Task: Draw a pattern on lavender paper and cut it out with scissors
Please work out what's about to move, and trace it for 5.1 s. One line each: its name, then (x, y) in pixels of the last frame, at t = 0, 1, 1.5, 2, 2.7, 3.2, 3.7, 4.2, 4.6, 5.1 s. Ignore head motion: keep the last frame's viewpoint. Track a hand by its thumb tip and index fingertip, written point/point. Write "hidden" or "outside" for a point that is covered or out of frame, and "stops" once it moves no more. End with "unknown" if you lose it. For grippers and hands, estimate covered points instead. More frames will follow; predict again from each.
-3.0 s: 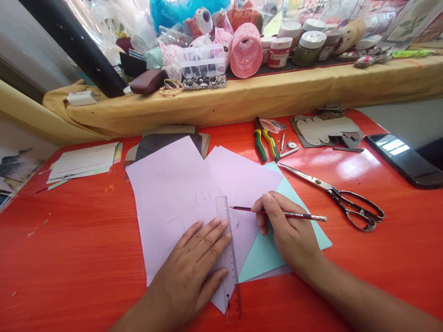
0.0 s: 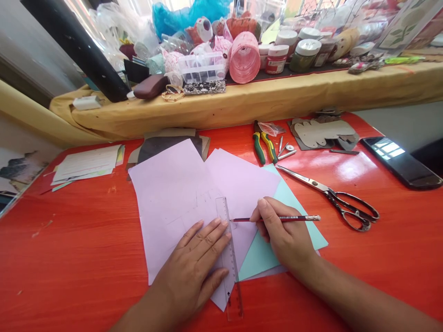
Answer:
clear plastic ruler: (229, 258) (229, 258) (220, 259) (214, 259) (219, 261) (224, 259) stops
left hand: (221, 261)/(234, 234) (224, 263)/(231, 236) (211, 264)/(215, 245) (205, 268)/(209, 246) (206, 268)/(211, 247) (209, 270)/(216, 247) stops
right hand: (257, 198)/(254, 226) (259, 196)/(256, 223) (265, 191)/(259, 219) (262, 193)/(257, 219) (259, 195)/(255, 219) (258, 194)/(254, 220) (257, 197)/(254, 222) (254, 200)/(251, 224) stops

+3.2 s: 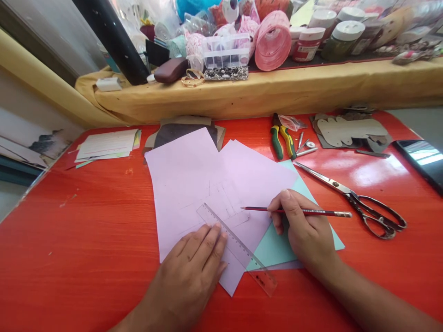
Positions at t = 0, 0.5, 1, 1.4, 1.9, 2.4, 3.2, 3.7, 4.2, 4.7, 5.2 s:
red and black pencil: (296, 211) (295, 213) (292, 213) (292, 213) (292, 213) (292, 214) (289, 215) (288, 215) (288, 216) (288, 217) (281, 224)
right hand: (280, 188)/(271, 214) (278, 190)/(270, 216) (276, 193)/(267, 217) (275, 192)/(267, 216) (275, 193)/(267, 218) (274, 193)/(266, 217) (272, 197)/(264, 221) (272, 198)/(264, 221) (270, 198)/(262, 220) (269, 199)/(262, 222) (264, 209)/(255, 228)

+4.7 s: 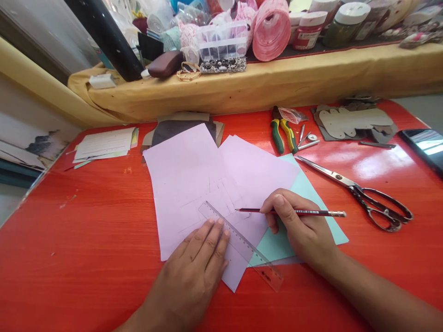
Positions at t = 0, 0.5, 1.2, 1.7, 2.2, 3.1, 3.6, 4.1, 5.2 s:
red and black pencil: (290, 212) (283, 219) (277, 222) (272, 222) (271, 222) (268, 224) (267, 226) (263, 227) (274, 230)
right hand: (270, 194)/(264, 218) (265, 204)/(257, 224) (256, 210)/(254, 226) (253, 217)/(250, 228) (254, 214)/(249, 227) (248, 221)/(244, 229) (246, 222)/(243, 231) (248, 222)/(246, 233) (262, 214)/(259, 238)

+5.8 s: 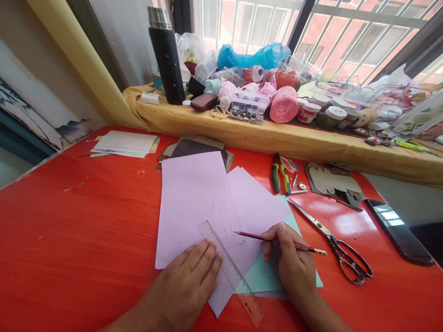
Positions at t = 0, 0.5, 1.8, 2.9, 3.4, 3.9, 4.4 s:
red and black pencil: (280, 243) (280, 241) (268, 246) (276, 242) stops
clear plastic ruler: (230, 270) (225, 282) (226, 283) (225, 282) (225, 281) (223, 275) (224, 278)
left hand: (215, 275)/(223, 257) (211, 273)/(221, 262) (214, 268)/(214, 264) (212, 268)/(214, 263) (211, 268)/(211, 269) (211, 271)/(209, 267) (209, 265)/(208, 274)
right hand: (279, 224)/(264, 241) (279, 222)/(264, 240) (263, 228)/(255, 251) (274, 223)/(261, 241) stops

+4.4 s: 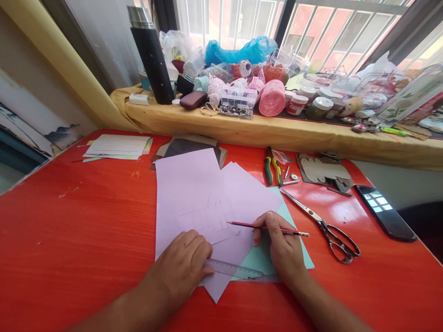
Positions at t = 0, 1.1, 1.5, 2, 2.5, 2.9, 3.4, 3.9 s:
red and black pencil: (267, 228) (254, 223) (251, 221) (250, 225) (253, 223) (249, 222) (249, 227) (261, 222)
clear plastic ruler: (221, 267) (227, 261) stops
right hand: (266, 211)/(254, 229) (239, 228)/(240, 226) (241, 227)/(239, 225) (246, 229)/(238, 230) (246, 227)/(240, 227) (245, 227)/(237, 228) (246, 228)/(237, 229) (250, 221)/(247, 225)

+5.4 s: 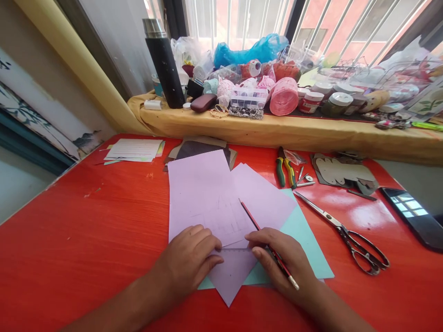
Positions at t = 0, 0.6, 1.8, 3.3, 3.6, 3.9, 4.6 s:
red and black pencil: (269, 243) (298, 219) (285, 230) (284, 231) (281, 231) stops
clear plastic ruler: (237, 248) (260, 197) stops
lavender sheet with pencil pattern: (206, 202) (207, 203) (202, 209) (190, 254) stops
left hand: (219, 252)/(218, 254) (210, 234)/(215, 230) (220, 249)/(216, 230) (225, 255)/(226, 232) (225, 254)/(226, 232) stops
right hand: (253, 246)/(246, 242) (281, 211)/(277, 210) (272, 223)/(263, 217) (268, 215)/(259, 222) (264, 213)/(257, 226) stops

